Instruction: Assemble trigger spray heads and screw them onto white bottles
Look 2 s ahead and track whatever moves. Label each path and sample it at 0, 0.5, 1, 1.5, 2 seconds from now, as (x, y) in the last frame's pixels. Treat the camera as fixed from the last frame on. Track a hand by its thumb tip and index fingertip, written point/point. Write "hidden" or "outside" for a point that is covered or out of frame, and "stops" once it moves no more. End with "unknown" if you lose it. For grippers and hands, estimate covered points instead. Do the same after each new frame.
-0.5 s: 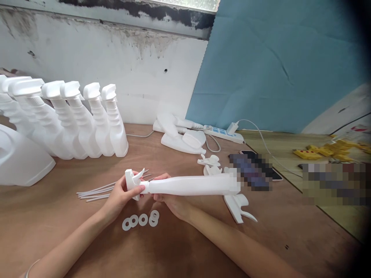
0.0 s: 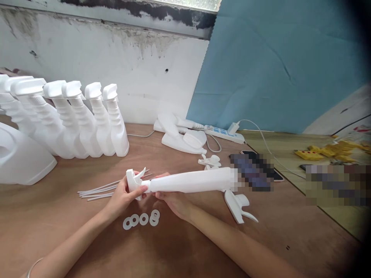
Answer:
white plastic bottle: (194, 181) (193, 181) (189, 176) stops
white trigger spray head: (134, 183) (134, 183) (133, 188) (134, 186) (137, 201)
left hand: (148, 185)/(142, 178) (147, 184)/(143, 179) (148, 185)/(144, 186) (151, 191)/(147, 186) (146, 197)/(147, 191)

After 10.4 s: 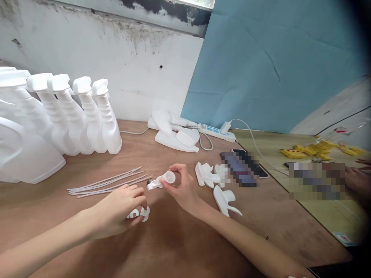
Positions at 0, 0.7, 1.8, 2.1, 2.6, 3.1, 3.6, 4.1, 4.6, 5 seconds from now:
white trigger spray head: (162, 181) (152, 184) (154, 186) (151, 187) (151, 189) (148, 192) (148, 193) (148, 192) stops
white ring washer: (146, 211) (146, 201) (157, 184) (156, 183) (152, 187) (150, 191) (150, 192) (150, 191) stops
right hand: (163, 178)/(170, 169) (150, 192)/(154, 179) (151, 191)/(152, 177) (151, 191)/(151, 181) (152, 192)/(152, 185) (149, 199)/(148, 191) (150, 199)/(149, 195) (150, 197)/(149, 194) (150, 198)/(150, 192) (149, 197)/(150, 189)

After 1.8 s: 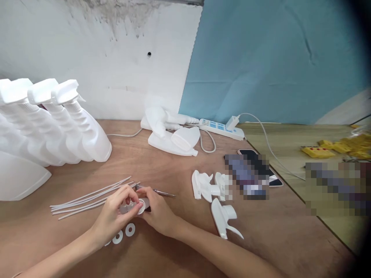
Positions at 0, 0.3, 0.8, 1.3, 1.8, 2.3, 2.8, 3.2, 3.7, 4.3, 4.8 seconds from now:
white trigger spray head: (138, 205) (135, 206) (132, 212) (130, 215) (130, 216) (130, 215) (129, 216) (130, 212) (131, 216) (130, 217) (128, 222)
white ring washer: (140, 206) (137, 207) (133, 211) (132, 214) (131, 215) (131, 215) (131, 215) (132, 212) (131, 215) (130, 217) (129, 221)
left hand: (140, 202)/(135, 207) (137, 201)/(134, 206) (130, 219)/(132, 211) (127, 217)/(131, 216) (127, 219)/(133, 218) (128, 218)/(133, 218) (128, 220)/(132, 215) (126, 219)/(133, 212) (125, 220)/(133, 216) (124, 221)/(133, 214) (125, 226)/(132, 219)
right hand: (135, 212)/(137, 195) (136, 211)/(136, 199) (134, 216)/(134, 208) (131, 222)/(130, 214) (131, 223)/(130, 218) (131, 222)/(131, 218) (131, 223)/(131, 217) (131, 221)/(132, 210) (130, 222)/(134, 217) (128, 224)/(131, 210) (143, 213)/(136, 206)

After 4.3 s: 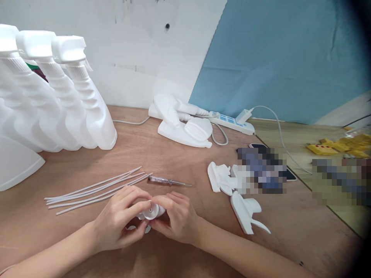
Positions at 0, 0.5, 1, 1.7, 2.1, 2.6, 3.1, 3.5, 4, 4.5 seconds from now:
white trigger spray head: (150, 211) (149, 217) (150, 216) (143, 199) (143, 196) (142, 197) (142, 198) (143, 199) (140, 199) (140, 199)
white ring washer: (151, 211) (150, 216) (150, 215) (146, 197) (146, 193) (147, 194) (147, 195) (148, 196) hidden hidden
thin white dip tube: (104, 198) (104, 198) (104, 198) (116, 160) (129, 134) (169, 158) (167, 157) (166, 156) (182, 143) (180, 142)
left hand: (142, 216)/(155, 207) (144, 222)/(154, 214) (144, 220)/(154, 214) (143, 202)/(145, 193) (144, 200)/(145, 191) (144, 201)/(144, 191) (144, 202)/(146, 191) (144, 202)/(146, 192) (144, 202)/(146, 193) (145, 201)/(145, 188)
right hand: (148, 219)/(152, 202) (167, 207)/(159, 198) (152, 179)/(145, 174) (157, 174)/(156, 176) (167, 166)/(161, 163) (154, 179)/(148, 184) (153, 181)/(148, 189) (153, 183)/(149, 191) (151, 192)/(143, 198) (150, 191)/(142, 193)

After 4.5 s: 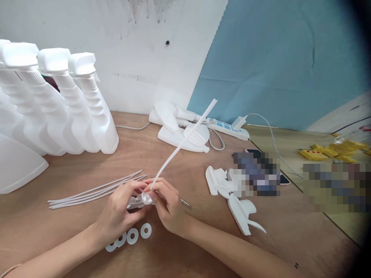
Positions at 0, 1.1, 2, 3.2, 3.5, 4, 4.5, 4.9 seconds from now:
white trigger spray head: (141, 201) (141, 202) (141, 200) (143, 209) (142, 210) (141, 212) stops
thin white dip tube: (179, 147) (176, 186) (169, 154) (149, 149) (147, 150) (144, 155) (144, 157) (147, 156)
white plastic bottle: (166, 115) (166, 115) (166, 115) (166, 115) (165, 114) (167, 87) (181, 75) (186, 72)
left hand: (146, 203)/(147, 190) (147, 206)/(147, 195) (148, 204)/(146, 191) (148, 201)/(142, 194) (148, 202)/(142, 195) (147, 204)/(142, 197) stops
right hand: (152, 192)/(144, 195) (153, 200)/(144, 204) (150, 193)/(144, 194) (172, 139)/(172, 145) (172, 119)/(173, 119) (172, 100)/(170, 107) (179, 85)/(172, 93) (177, 86)/(174, 92)

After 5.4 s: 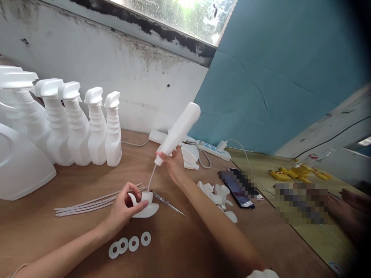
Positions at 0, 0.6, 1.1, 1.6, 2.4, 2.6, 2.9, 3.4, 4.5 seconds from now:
white trigger spray head: (144, 207) (128, 193) (126, 191) (129, 191) (127, 193) (127, 193) (127, 192) (127, 190) (128, 188)
white plastic bottle: (179, 132) (176, 174) (184, 182) (183, 180) (183, 183) (184, 185) (189, 196) (184, 182) (181, 179)
left hand: (148, 199)/(138, 196) (132, 183)/(131, 185) (137, 188)/(133, 184) (138, 186)/(136, 187) (138, 189)/(134, 198) (138, 188)/(134, 197) (138, 185)/(135, 197) (140, 189)/(136, 191) (143, 193)/(138, 188)
right hand: (161, 152)/(170, 144) (153, 192)/(151, 182) (154, 196)/(155, 184) (156, 191)/(153, 189) (154, 198)/(155, 188) (153, 200)/(156, 188) (152, 206)/(159, 189) (152, 195)/(150, 191) (152, 193)/(152, 194)

